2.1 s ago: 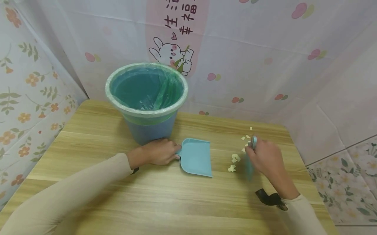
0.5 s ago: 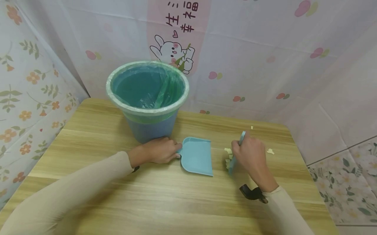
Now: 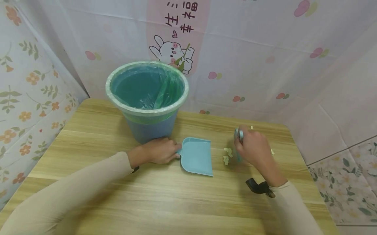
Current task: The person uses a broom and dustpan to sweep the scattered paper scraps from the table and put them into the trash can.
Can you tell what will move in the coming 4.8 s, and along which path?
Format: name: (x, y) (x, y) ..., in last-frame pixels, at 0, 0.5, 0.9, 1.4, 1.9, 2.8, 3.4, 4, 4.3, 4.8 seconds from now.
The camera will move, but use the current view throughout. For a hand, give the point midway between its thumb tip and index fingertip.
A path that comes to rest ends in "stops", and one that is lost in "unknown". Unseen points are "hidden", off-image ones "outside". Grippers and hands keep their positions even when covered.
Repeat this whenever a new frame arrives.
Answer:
small blue hand broom: (238, 145) (228, 151) (234, 153) (234, 160) (228, 159) (209, 152) (201, 148) (215, 147) (230, 151) (235, 156)
bunch of pale yellow paper scraps: (227, 157) (226, 159) (225, 160) (225, 160) (221, 159) (199, 161) (193, 158) stops
right hand: (243, 139) (235, 154) (237, 152) (234, 150) (226, 148) (211, 142) (207, 138) (224, 139) (237, 141) (243, 146)

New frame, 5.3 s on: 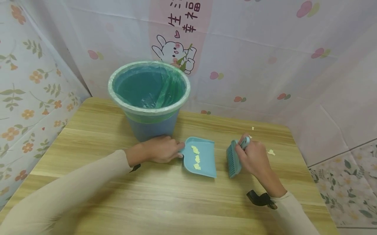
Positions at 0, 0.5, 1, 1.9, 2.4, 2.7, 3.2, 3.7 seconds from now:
light blue dustpan: (199, 157) (204, 158) (211, 157) (218, 142) (216, 125) (211, 113) (192, 93) (163, 81)
bunch of pale yellow paper scraps: (197, 158) (202, 160) (207, 158) (214, 143) (211, 128) (206, 116) (187, 97) (161, 86)
left hand: (182, 155) (184, 156) (187, 154) (190, 137) (185, 122) (178, 111) (160, 94) (136, 85)

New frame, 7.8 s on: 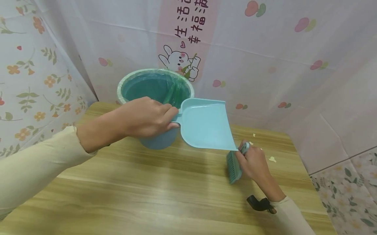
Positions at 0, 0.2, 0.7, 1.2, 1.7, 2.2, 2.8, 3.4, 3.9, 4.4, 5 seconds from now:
light blue dustpan: (206, 124) (210, 131) (212, 143) (208, 153) (202, 157) stops
small blue hand broom: (235, 163) (236, 164) (237, 163) (236, 163) (235, 163) (236, 163) (235, 162) (250, 157) (267, 146) (263, 151) (249, 155)
bunch of pale yellow paper scraps: hidden hidden hidden hidden hidden hidden hidden hidden (251, 149) (250, 149) (241, 151)
left hand: (172, 123) (178, 128) (186, 140) (187, 150) (185, 154) (186, 157) stops
right hand: (242, 152) (241, 151) (242, 152) (243, 152) (242, 152) (242, 151) (242, 151) (258, 147) (274, 139) (266, 144) (251, 152)

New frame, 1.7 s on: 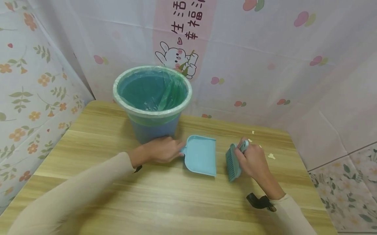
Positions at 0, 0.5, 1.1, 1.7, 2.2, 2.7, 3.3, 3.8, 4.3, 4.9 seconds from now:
small blue hand broom: (234, 161) (234, 161) (234, 161) (249, 155) (266, 144) (262, 149) (248, 153) (240, 159) (252, 165) (238, 157)
bunch of pale yellow paper scraps: hidden hidden hidden hidden (250, 147) (249, 147) (240, 150) (233, 161) (233, 161) (229, 160)
right hand: (241, 150) (241, 149) (241, 149) (257, 145) (273, 137) (265, 142) (250, 150) (244, 158) (254, 156) (243, 148)

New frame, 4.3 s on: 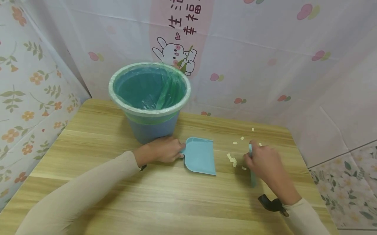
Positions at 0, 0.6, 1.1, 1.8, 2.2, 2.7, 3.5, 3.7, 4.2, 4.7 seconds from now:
small blue hand broom: (252, 164) (238, 155) (230, 145) (242, 157) (237, 158) (234, 153) (229, 154) (235, 154) (230, 158) (221, 152)
bunch of pale yellow paper scraps: (233, 159) (229, 159) (228, 159) (228, 159) (228, 159) (224, 157) (224, 158) (224, 158) (222, 158) (216, 158)
right hand: (255, 154) (243, 146) (235, 147) (243, 151) (242, 149) (243, 143) (231, 151) (237, 149) (231, 147) (222, 143)

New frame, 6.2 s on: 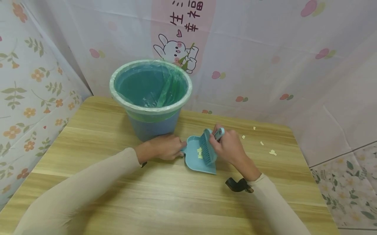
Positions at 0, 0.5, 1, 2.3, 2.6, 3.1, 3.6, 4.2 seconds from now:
light blue dustpan: (200, 155) (201, 155) (201, 155) (210, 155) (216, 153) (222, 134) (196, 98) (166, 83)
small blue hand broom: (209, 146) (226, 148) (233, 153) (234, 154) (238, 148) (233, 162) (232, 155) (232, 155)
bunch of pale yellow paper scraps: (200, 153) (201, 152) (201, 152) (209, 152) (215, 149) (221, 130) (195, 97) (165, 81)
left hand: (184, 152) (184, 152) (184, 153) (188, 153) (190, 149) (191, 130) (165, 98) (137, 86)
right hand: (216, 137) (235, 137) (241, 142) (241, 143) (240, 142) (237, 140) (240, 143) (239, 143)

